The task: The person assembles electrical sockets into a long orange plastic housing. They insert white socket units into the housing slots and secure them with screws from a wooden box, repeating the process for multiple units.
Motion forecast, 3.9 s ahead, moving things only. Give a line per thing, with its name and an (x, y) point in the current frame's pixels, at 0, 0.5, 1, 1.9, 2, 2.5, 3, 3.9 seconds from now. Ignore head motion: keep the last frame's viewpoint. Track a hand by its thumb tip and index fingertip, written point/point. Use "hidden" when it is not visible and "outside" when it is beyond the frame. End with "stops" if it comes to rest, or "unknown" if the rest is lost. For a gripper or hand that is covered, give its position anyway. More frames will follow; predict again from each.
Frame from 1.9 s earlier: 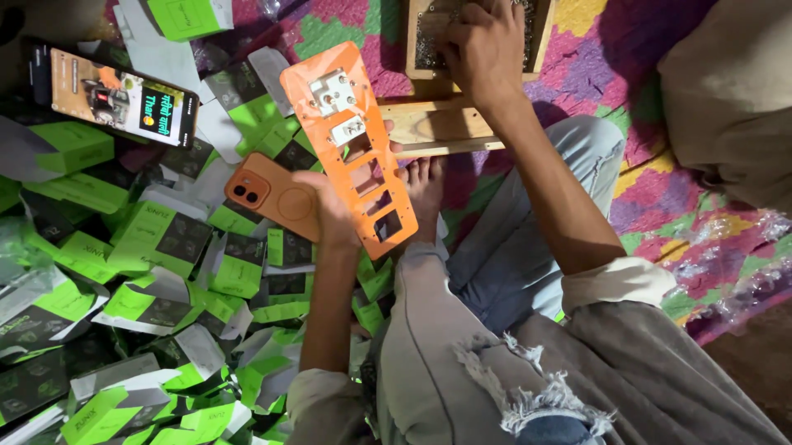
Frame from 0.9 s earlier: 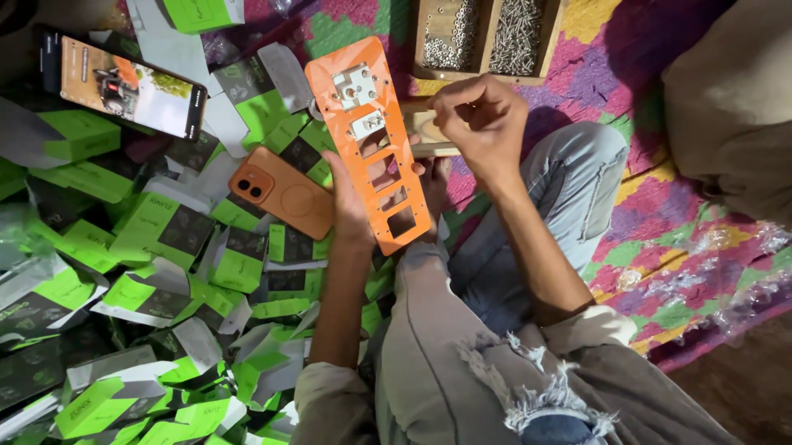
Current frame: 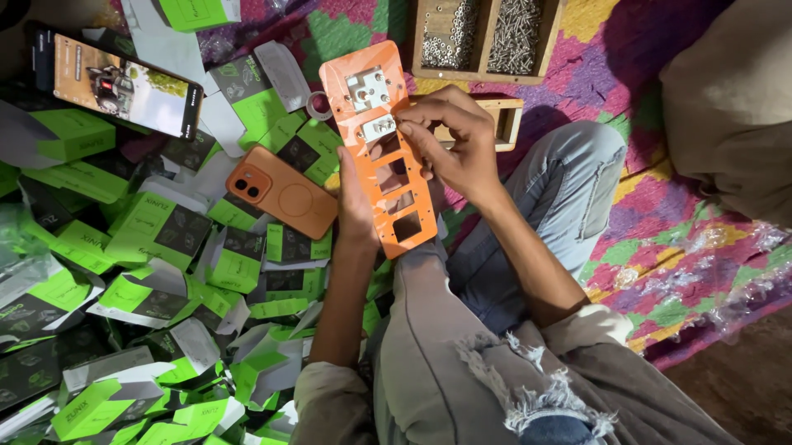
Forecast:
long orange plastic socket plate: (380, 148) (382, 148) (380, 144) (374, 145) (373, 145) (372, 143) (397, 134) (428, 142)
left hand: (333, 147)/(401, 129) (338, 148)/(400, 128) (330, 145)/(391, 129) (326, 145)/(388, 122) (326, 147)/(387, 121) (332, 150)/(391, 125) (374, 149)/(355, 113) (402, 166)/(365, 139)
right hand: (405, 127)/(402, 114) (409, 123)/(411, 109) (402, 158)/(404, 116) (405, 171)/(406, 126) (404, 170)/(408, 122) (402, 171)/(413, 125) (418, 148)/(412, 114) (434, 150)/(408, 120)

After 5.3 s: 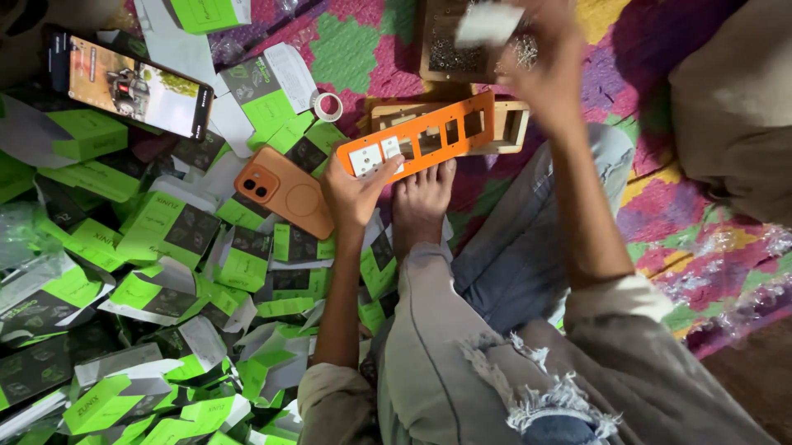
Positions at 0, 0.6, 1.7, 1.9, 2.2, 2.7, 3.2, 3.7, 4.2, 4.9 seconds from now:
long orange plastic socket plate: (417, 141) (417, 142) (418, 139) (418, 139) (418, 139) (417, 139) (418, 137) (426, 138) (440, 152) (300, 98)
white switch unit: hidden (409, 147) (406, 145) (406, 145) (406, 144) (406, 147) (408, 144) (414, 144) (422, 159) (330, 151)
small metal screw: hidden hidden hidden hidden (475, 93) (408, 137) hidden hidden hidden hidden
left hand: (398, 156)/(373, 144) (394, 158)/(364, 146) (403, 153)/(354, 145) (403, 153)/(354, 146) (403, 153)/(353, 145) (403, 154)/(352, 147) (405, 153)/(354, 146) (413, 161)/(347, 126) (421, 187)/(419, 141) (312, 170)/(324, 136)

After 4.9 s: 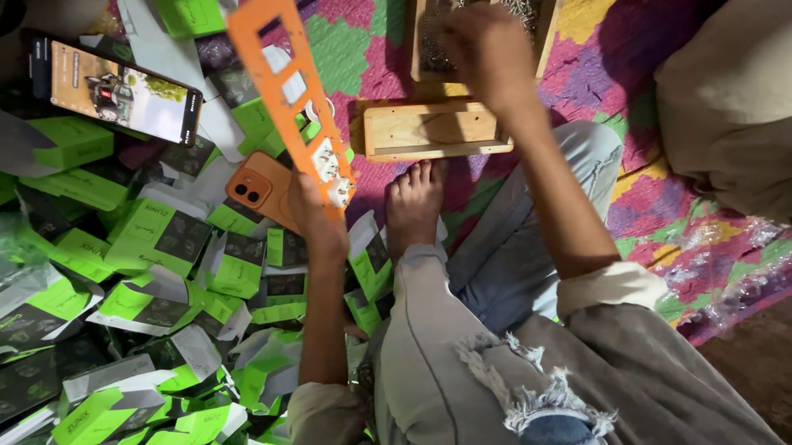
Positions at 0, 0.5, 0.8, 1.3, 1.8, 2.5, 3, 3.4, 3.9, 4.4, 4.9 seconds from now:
long orange plastic socket plate: (292, 101) (310, 96) (318, 97) (334, 102) stops
white switch unit: (323, 155) (341, 146) (348, 142) (362, 148) stops
left hand: (306, 174)/(317, 139) (303, 162)/(342, 124) (311, 158)/(350, 125) (327, 162)/(371, 140) (331, 162)/(367, 140) (328, 161)/(365, 136) (323, 160)/(359, 129) (325, 160)/(359, 129) (324, 159)/(359, 129) (326, 161)/(361, 133) (325, 161)/(365, 133)
right hand: (431, 28)/(425, 17) (422, 36)/(418, 15) (429, 67)/(436, 64) (404, 147)/(402, 133) (393, 149)/(390, 137) (390, 150)/(393, 134) (397, 178)/(395, 143) (404, 178)/(407, 148) (408, 182)/(407, 152) (406, 187)/(406, 135) (400, 195)/(405, 142)

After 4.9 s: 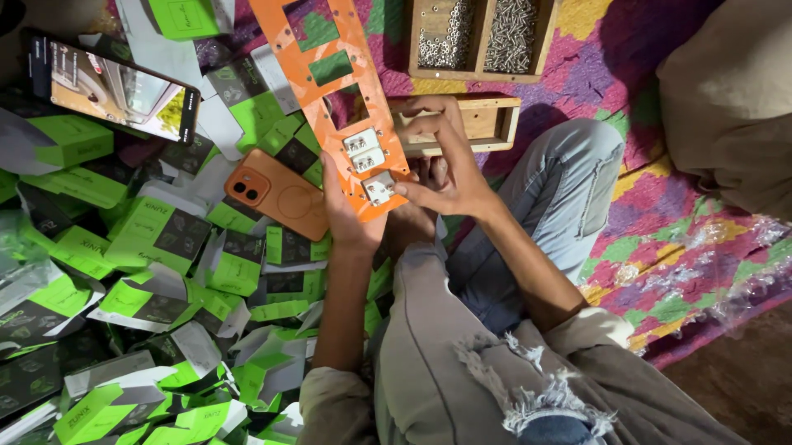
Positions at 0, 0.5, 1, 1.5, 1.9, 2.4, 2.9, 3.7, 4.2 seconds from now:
long orange plastic socket plate: (330, 96) (329, 96) (330, 95) (327, 93) (352, 81) (336, 106) (337, 104) (352, 111) (357, 102)
white switch unit: (360, 142) (359, 142) (361, 141) (356, 136) (378, 128) (361, 147) (361, 146) (372, 153) (376, 152)
small metal screw: hidden hidden hidden hidden hidden hidden hidden (429, 156) (397, 147)
left hand: (319, 155)/(360, 127) (317, 154)/(362, 126) (320, 154)/(363, 126) (323, 156)/(359, 123) (367, 149)/(344, 124) (367, 146)/(355, 134) (369, 147)/(357, 132) (383, 154)/(367, 141) (388, 152)/(375, 137)
right hand: (395, 190)/(400, 135) (394, 193)/(397, 134) (394, 197)/(395, 127) (394, 197)/(395, 124) (399, 162)/(396, 114) (440, 90)/(441, 61) (508, 17)/(502, 3) (429, 136)/(423, 132) (408, 144)/(406, 141)

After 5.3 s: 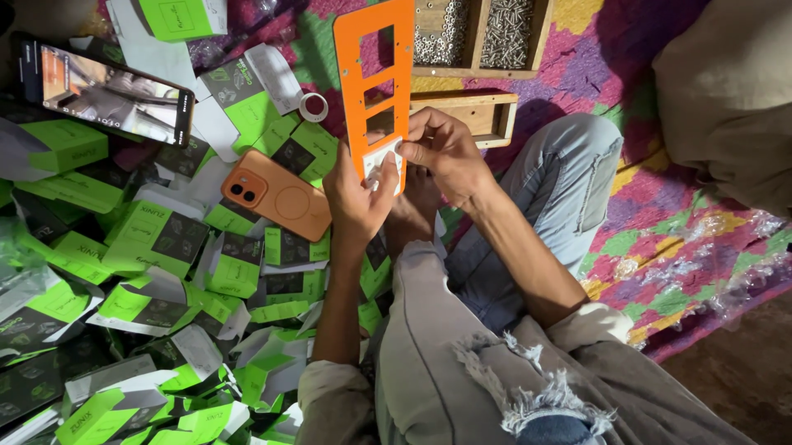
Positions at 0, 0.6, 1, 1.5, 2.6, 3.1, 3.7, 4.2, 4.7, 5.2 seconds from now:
long orange plastic socket plate: (376, 105) (380, 104) (393, 106) (392, 107) (346, 114) (349, 129) (346, 127) (339, 130) (352, 141) (357, 139)
white switch unit: (380, 153) (385, 150) (392, 155) (391, 159) (361, 154) (360, 164) (360, 167) (358, 168) (366, 179) (368, 178)
left hand: (391, 155)/(374, 136) (396, 153)/(378, 134) (406, 157)/(381, 150) (406, 160)/(386, 146) (374, 154)/(356, 132) (341, 164)/(362, 156) (339, 170)/(357, 160) (341, 178)/(354, 162) (347, 183)/(366, 165) (346, 185)/(372, 159)
right hand: (399, 151)/(402, 132) (401, 151)/(405, 129) (407, 143)/(405, 131) (405, 141)/(411, 137) (431, 33)/(418, 13) unknown

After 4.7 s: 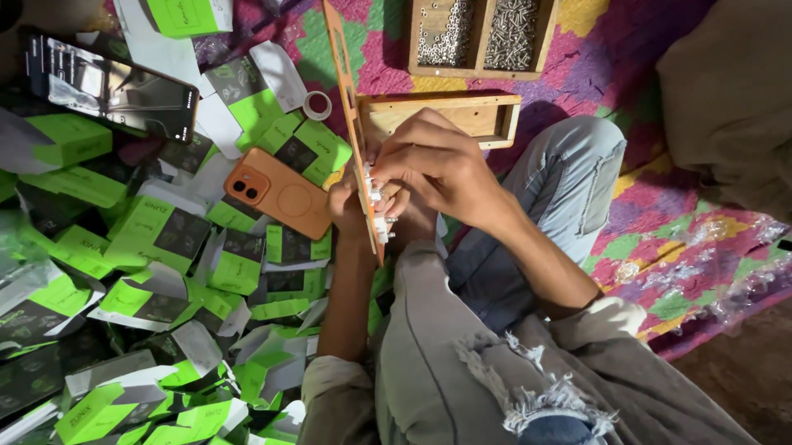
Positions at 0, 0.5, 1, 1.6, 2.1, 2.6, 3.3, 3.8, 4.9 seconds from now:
long orange plastic socket plate: (355, 133) (360, 132) (362, 131) (362, 131) (362, 131) (363, 125) (357, 124) (377, 127) (366, 124)
left hand: (349, 176)/(369, 159) (348, 178)/(375, 152) (353, 175)/(372, 152) (354, 176)/(375, 154) (356, 175)/(376, 151) (359, 171)/(382, 137) (354, 169)/(376, 137) (380, 174)/(380, 128) (364, 166)/(383, 122)
right hand: (391, 177)/(381, 171) (392, 171)/(383, 163) (383, 181)/(385, 161) (382, 184)/(387, 163) (384, 176)/(388, 160) (393, 154)/(382, 140) (377, 164)/(382, 160) (393, 129)/(384, 127) (388, 153)/(375, 135)

